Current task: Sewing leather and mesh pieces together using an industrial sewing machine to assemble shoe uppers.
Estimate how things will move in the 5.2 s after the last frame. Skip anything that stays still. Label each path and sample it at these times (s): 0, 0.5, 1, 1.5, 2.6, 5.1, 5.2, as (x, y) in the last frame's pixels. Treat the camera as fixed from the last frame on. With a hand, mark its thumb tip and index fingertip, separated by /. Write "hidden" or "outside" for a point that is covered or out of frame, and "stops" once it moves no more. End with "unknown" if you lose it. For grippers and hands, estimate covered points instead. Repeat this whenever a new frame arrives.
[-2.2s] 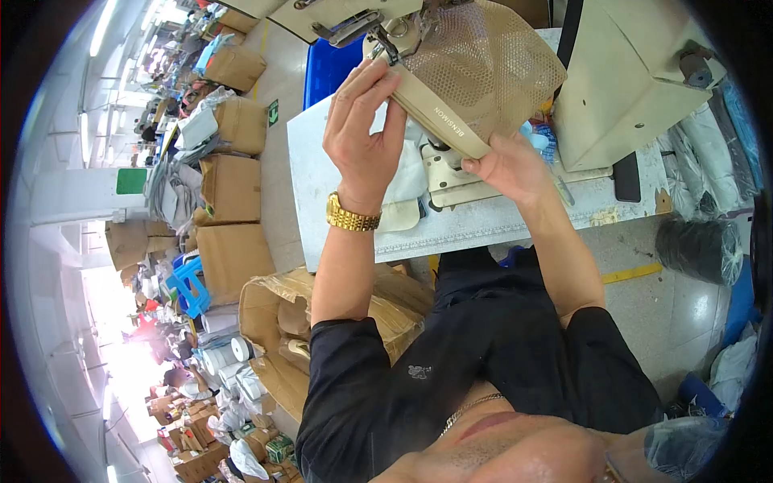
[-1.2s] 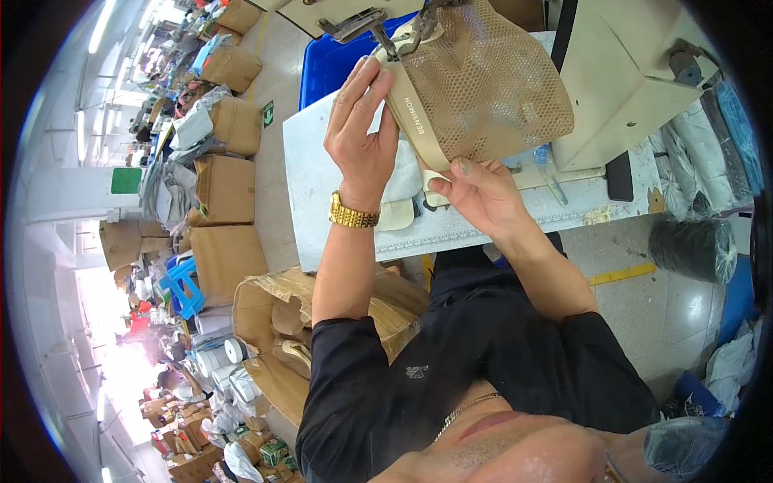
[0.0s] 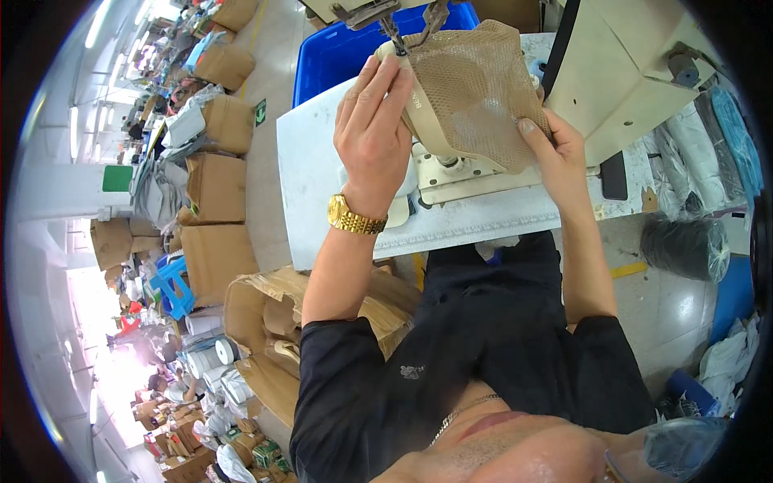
beige mesh and leather shoe upper: (471, 97) (473, 89) (473, 88) (469, 81) (460, 81) (414, 133) (412, 134)
left hand: (394, 91)/(411, 70) (392, 81)/(405, 66) (398, 82)/(410, 69) (398, 77)/(408, 61) (409, 95)/(415, 82) (395, 71)/(375, 63) (389, 68)/(379, 59)
right hand: (523, 121)/(515, 115) (522, 107)/(514, 95) (516, 102)/(515, 71) (507, 84)/(509, 50) (460, 98)/(455, 66) (425, 98)/(417, 52) (424, 96)/(416, 51)

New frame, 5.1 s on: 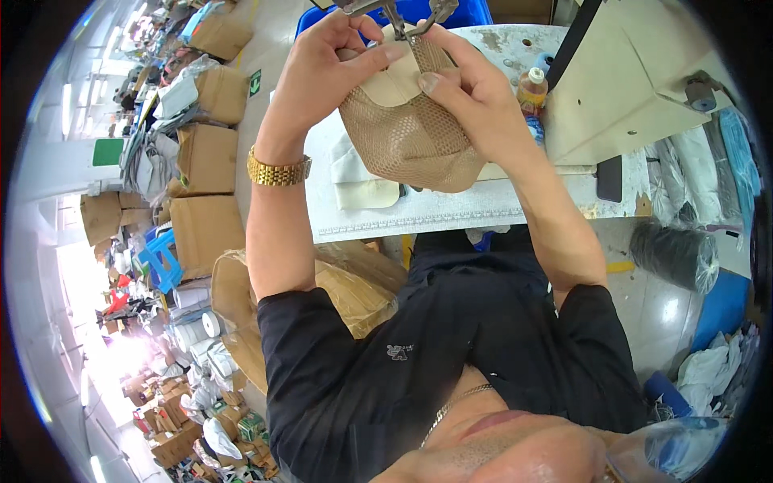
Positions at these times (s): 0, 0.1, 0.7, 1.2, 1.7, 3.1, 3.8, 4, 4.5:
beige mesh and leather shoe upper: (411, 121) (409, 121) (405, 119) (399, 119) (400, 113) (409, 84) (413, 84) stops
left hand: (396, 56)/(376, 47) (391, 53)/(380, 42) (406, 79)/(375, 22) (401, 68)/(389, 24) (400, 58)/(376, 30) (390, 59)/(380, 45) (391, 54)/(379, 40) (393, 51)/(379, 38) (396, 45)/(379, 40)
right hand: (425, 86)/(421, 38) (424, 84)/(420, 36) (424, 83)/(414, 33) (418, 79)/(413, 30) (418, 66)/(407, 28) (421, 92)/(430, 86) (423, 59)/(434, 47) (426, 54)/(435, 45) (433, 52)/(438, 43)

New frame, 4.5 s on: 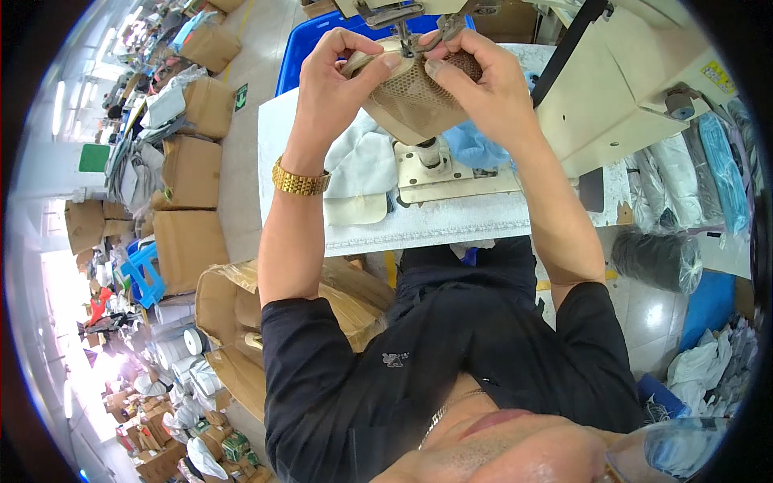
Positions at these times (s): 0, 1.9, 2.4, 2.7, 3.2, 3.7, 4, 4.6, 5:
beige mesh and leather shoe upper: (411, 97) (434, 68) (416, 75) (411, 82) (316, 72) (365, 122) (374, 119) stops
blue-handled thread snips: hidden (512, 170) (512, 170) (512, 170) (512, 170) (514, 186) (415, 242) (382, 197) (392, 191)
left hand: (394, 61)/(377, 56) (430, 87)/(398, 53) (398, 60)/(370, 49) (379, 44)/(376, 60) (245, 97)/(260, 102) (325, 173)/(329, 174) (340, 169)/(346, 166) (351, 175)/(354, 170) (344, 173)/(347, 169)

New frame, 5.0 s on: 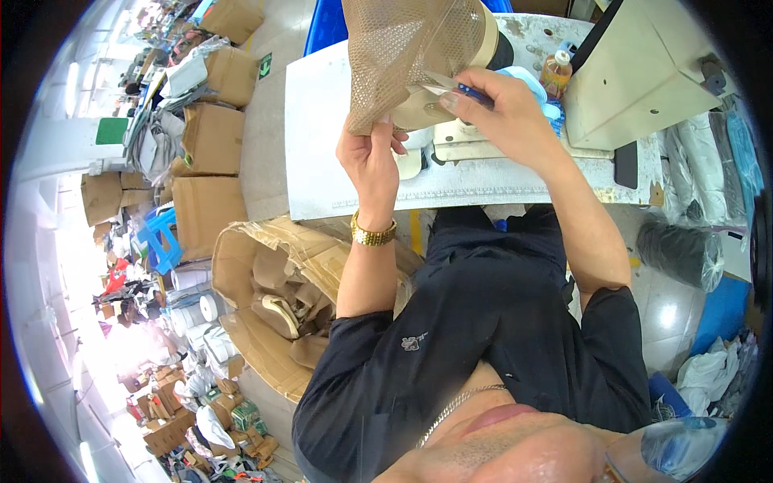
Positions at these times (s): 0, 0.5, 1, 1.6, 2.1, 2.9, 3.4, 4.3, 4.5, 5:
beige mesh and leather shoe upper: (413, 58) (411, 55) (411, 57) (410, 64) (409, 68) (395, 54) (432, 33) (354, 7) (320, 26) (398, 100)
blue-handled thread snips: (459, 89) (448, 88) (447, 99) hidden hidden (523, 70) (573, 140) hidden hidden hidden
left hand: (383, 113)/(386, 109) (381, 113)/(388, 106) (375, 105)/(389, 102) (370, 117)/(380, 107) (372, 108)/(381, 98) (355, 100)/(366, 92) (415, 47)/outside outside (256, 24)/(272, 21) (362, 121)/(371, 116)
right hand: (445, 103)/(456, 98) (434, 104)/(444, 95) (430, 114)/(441, 101) (466, 53)/(428, 41) (478, 57)/(433, 41) (479, 84)/(462, 83) (543, 135)/(551, 133) (540, 201)/(544, 191) (545, 210)/(548, 200) (544, 225)/(545, 216)

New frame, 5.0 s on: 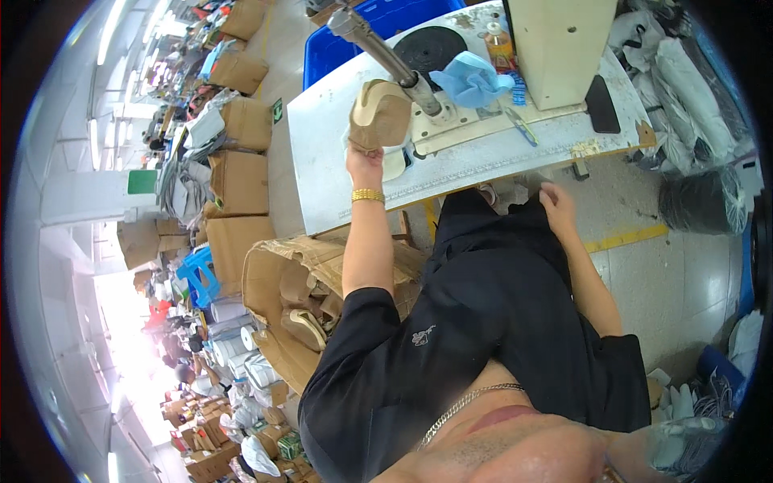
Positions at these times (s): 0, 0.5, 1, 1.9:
beige mesh and leather shoe upper: (379, 115) (380, 126) (385, 128) (386, 93)
left hand: (350, 138)/(357, 132) (353, 155)/(361, 149) (371, 161)/(378, 160) (444, 191)/(447, 188)
right hand: (541, 195)/(541, 186) (520, 152)/(522, 143) (522, 131)/(526, 122) (561, 204)/(565, 196)

